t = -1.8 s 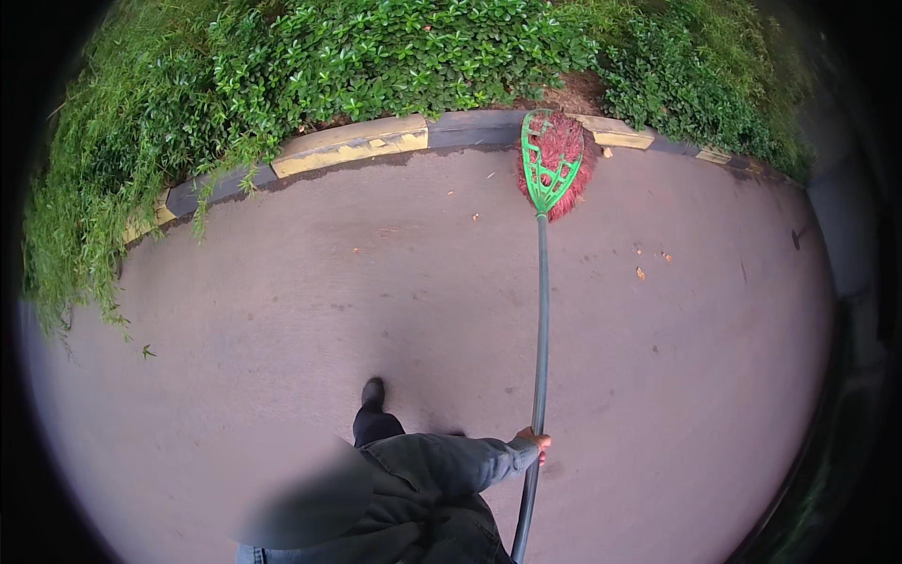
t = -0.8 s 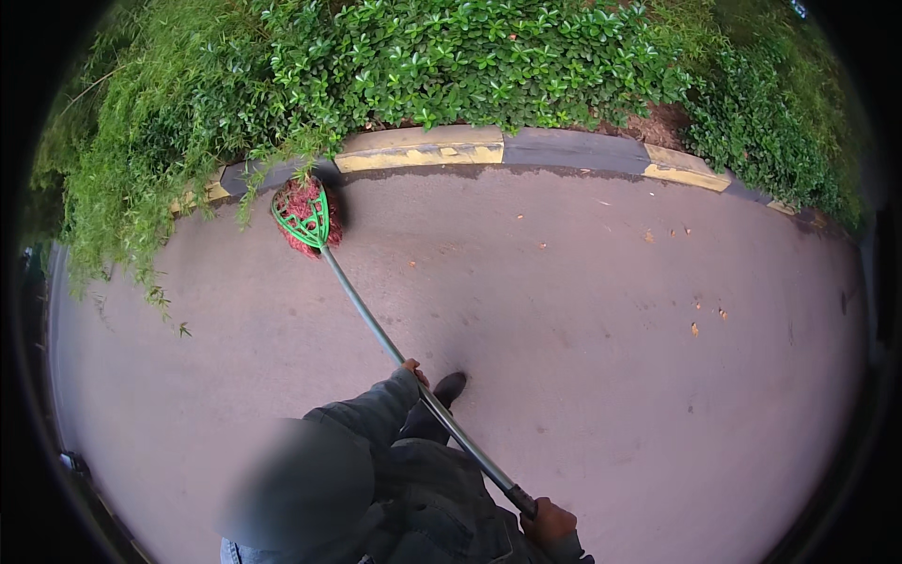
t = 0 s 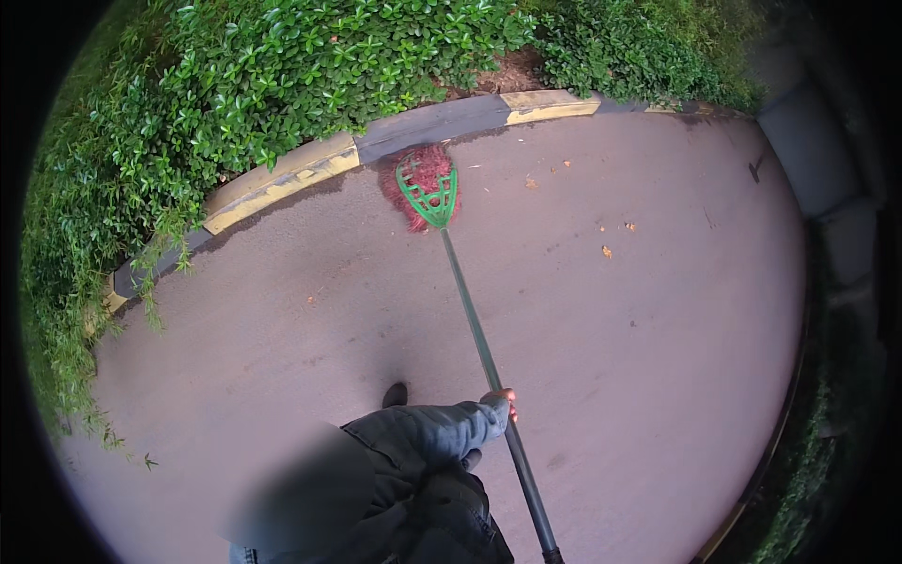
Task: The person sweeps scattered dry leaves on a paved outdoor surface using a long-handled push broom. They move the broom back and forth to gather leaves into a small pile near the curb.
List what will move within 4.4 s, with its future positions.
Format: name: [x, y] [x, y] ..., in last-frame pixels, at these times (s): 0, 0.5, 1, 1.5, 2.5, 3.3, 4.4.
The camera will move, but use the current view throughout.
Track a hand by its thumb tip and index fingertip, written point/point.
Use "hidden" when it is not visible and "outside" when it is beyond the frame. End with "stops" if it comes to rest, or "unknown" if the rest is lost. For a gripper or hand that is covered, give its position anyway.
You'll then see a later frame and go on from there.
long-handled broom with green and red head: [469, 310] [594, 320] [513, 376] [481, 396] [681, 265] [658, 305] [697, 199]
left hand: [515, 391]/[512, 397] [614, 440]/[609, 444] [561, 418]/[561, 428] [466, 386]/[473, 392] [699, 351]/[695, 354] [643, 322]/[645, 328] [701, 240]/[701, 242]
right hand: outside outside [656, 524]/[660, 522] [660, 425]/[666, 420] [704, 483]/[707, 483] [740, 389]/[741, 386] [762, 299]/[763, 301]

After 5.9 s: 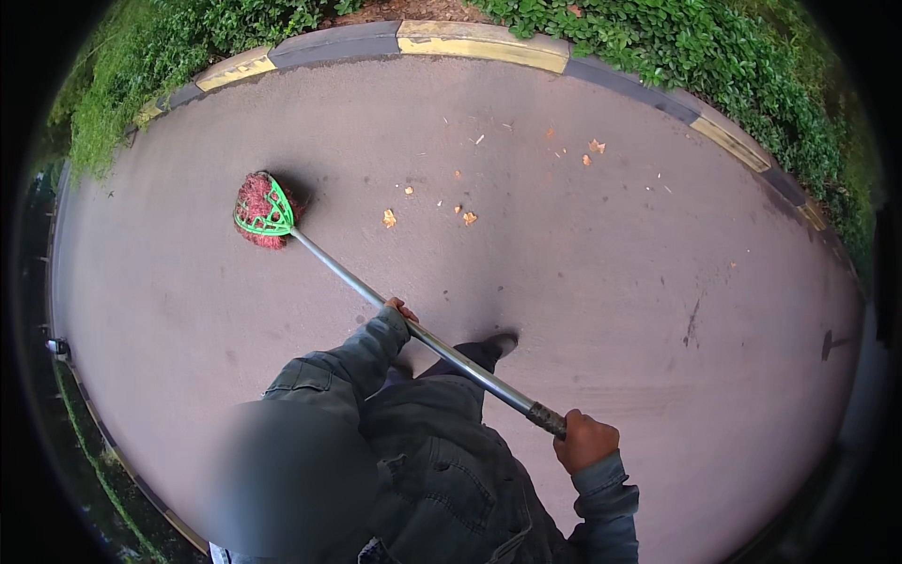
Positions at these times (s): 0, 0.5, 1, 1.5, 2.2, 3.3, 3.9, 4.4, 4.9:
long-handled broom with green and red head: [369, 293] [632, 348] [744, 369] [713, 336] [633, 231] [778, 309] [732, 292] [711, 221] [754, 233]
left hand: [403, 301]/[400, 308] [673, 433]/[672, 437] [705, 472]/[701, 470] [698, 438]/[695, 439] [609, 255]/[610, 261] [753, 397]/[749, 394] [721, 371]/[719, 373] [679, 246]/[681, 249] [744, 284]/[744, 285]
right hand: [569, 434]/[577, 432] outside outside [657, 558]/[659, 560] [738, 379]/[744, 377] [675, 522]/[675, 526] [726, 502]/[728, 501] [783, 354]/[786, 353] [810, 383]/[813, 382]

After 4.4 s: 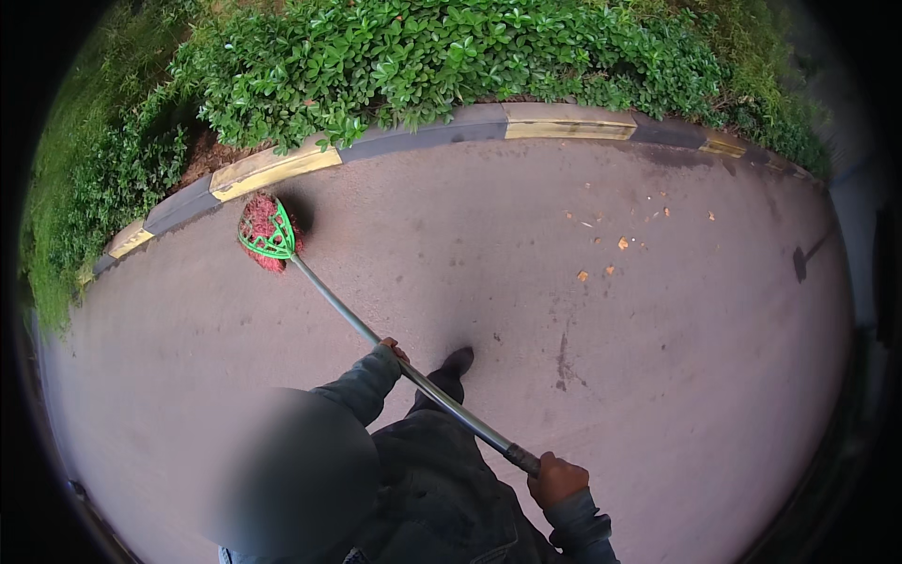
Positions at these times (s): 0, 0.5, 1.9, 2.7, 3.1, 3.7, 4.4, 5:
long-handled broom with green and red head: [361, 327] [501, 285] [640, 367] [678, 398] [735, 358] [799, 325] [771, 306] [745, 278]
left hand: [396, 343]/[394, 349] [533, 345]/[531, 348] [650, 400]/[649, 410] [645, 397]/[649, 402] [729, 360]/[733, 363] [796, 368]/[794, 370] [784, 351]/[783, 354] [718, 287]/[720, 290]
right hand: [543, 474]/[550, 473] [640, 500]/[646, 499] [709, 512]/[714, 509] [771, 389]/[772, 386] [813, 367]/[814, 367] [804, 446]/[804, 449] [807, 418]/[808, 418] [799, 315]/[801, 311]

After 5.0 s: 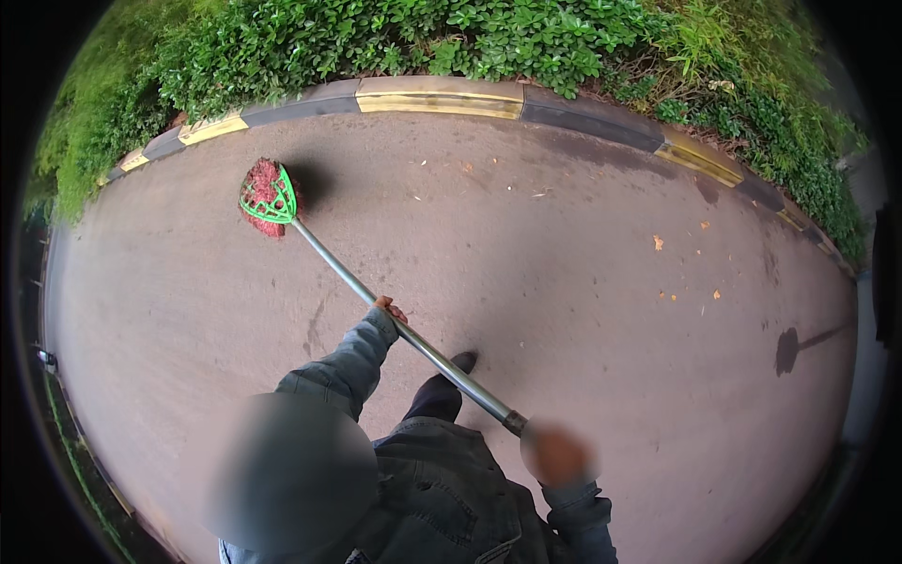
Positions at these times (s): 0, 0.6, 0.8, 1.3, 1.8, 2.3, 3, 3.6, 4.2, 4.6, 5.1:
long-handled broom with green and red head: [364, 290] [522, 302] [609, 317] [646, 329] [568, 314] [549, 193] [726, 292] [740, 327] [733, 295] [750, 288] [790, 313]
left hand: [391, 300]/[391, 306] [561, 366]/[559, 371] [616, 394]/[613, 397] [634, 455]/[629, 456] [579, 365]/[576, 369] [523, 222]/[523, 225] [710, 350]/[707, 352] [726, 394]/[724, 397] [690, 300]/[691, 304] [733, 319]/[734, 321] [781, 373]/[778, 373]
right hand: [539, 447]/[551, 445] [640, 534]/[647, 533] outside outside [643, 519]/[648, 519] [692, 311]/[702, 308] [704, 482]/[706, 487] [715, 520]/[716, 521] [789, 390]/[791, 391] [797, 403]/[799, 406] [783, 450]/[783, 453]

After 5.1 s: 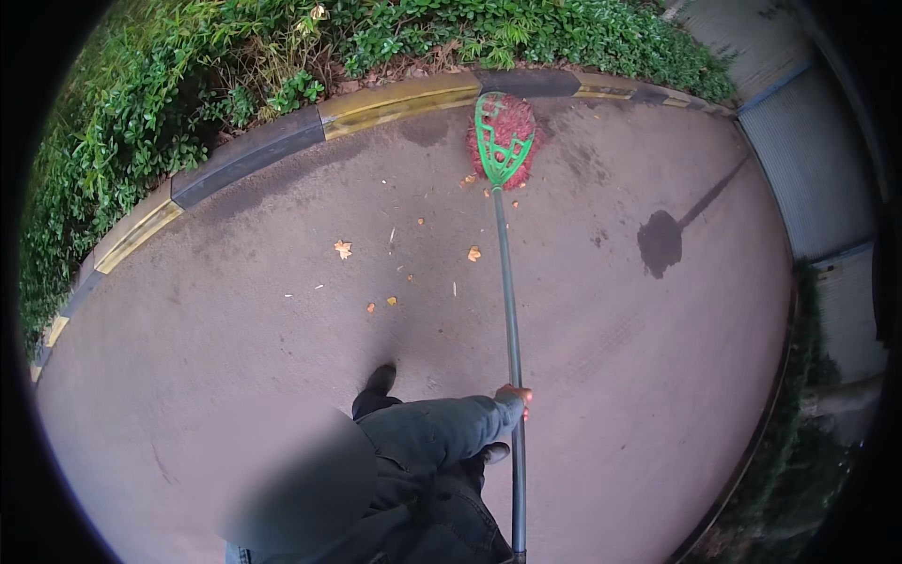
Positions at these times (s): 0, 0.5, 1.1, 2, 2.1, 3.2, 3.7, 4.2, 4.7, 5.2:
long-handled broom with green and red head: [509, 289] [495, 349] [333, 481] [477, 467] [498, 461] [617, 358] [507, 399] [529, 366] [661, 277] [675, 274]
left hand: [530, 395]/[524, 397] [556, 440]/[552, 446] [390, 467]/[393, 472] [519, 444]/[524, 451] [541, 440]/[546, 447] [651, 420]/[649, 424] [518, 390]/[520, 397] [514, 364]/[516, 371] [662, 311]/[660, 314] [694, 351]/[692, 353]
right hand: [513, 560]/[527, 558] [596, 546]/[603, 539] [569, 494]/[573, 491] [682, 457]/[684, 454] [695, 457]/[699, 453] [676, 508]/[680, 508] [667, 433]/[672, 428] [683, 392]/[688, 389] [710, 435]/[714, 436] [705, 453]/[708, 454]

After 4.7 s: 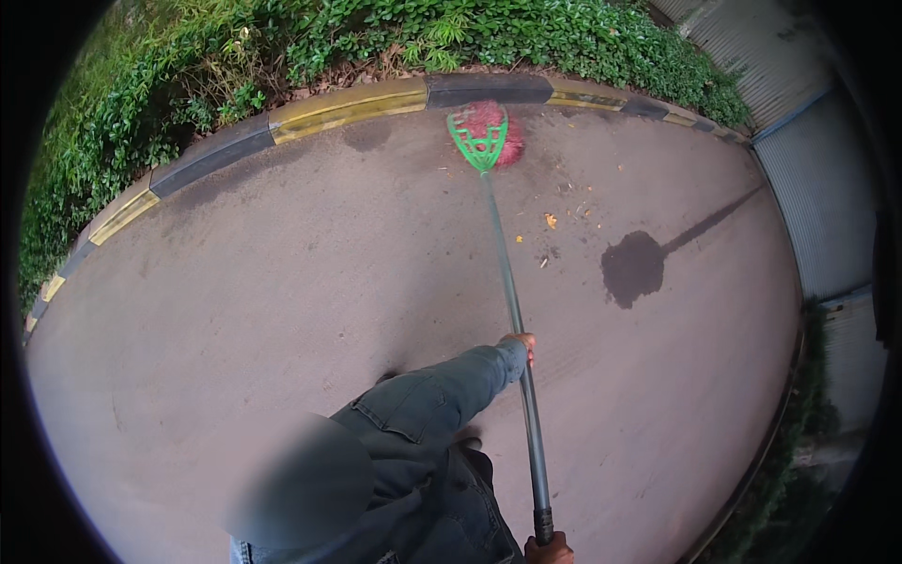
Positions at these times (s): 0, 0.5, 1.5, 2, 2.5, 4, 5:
long-handled broom with green and red head: [512, 293] [575, 294] [607, 349] [681, 301] [743, 267] [676, 230] [731, 217]
left hand: [533, 342]/[531, 345] [601, 401]/[598, 404] [585, 353]/[590, 357] [663, 304]/[667, 308] [751, 289]/[751, 291] [654, 245]/[657, 248] [734, 247]/[733, 248]
right hand: [539, 536]/[552, 538] [602, 536]/[608, 538] [711, 332]/[713, 328] [749, 279]/[750, 277] [798, 334]/[799, 336] [738, 265]/[739, 264] [771, 301]/[773, 303]

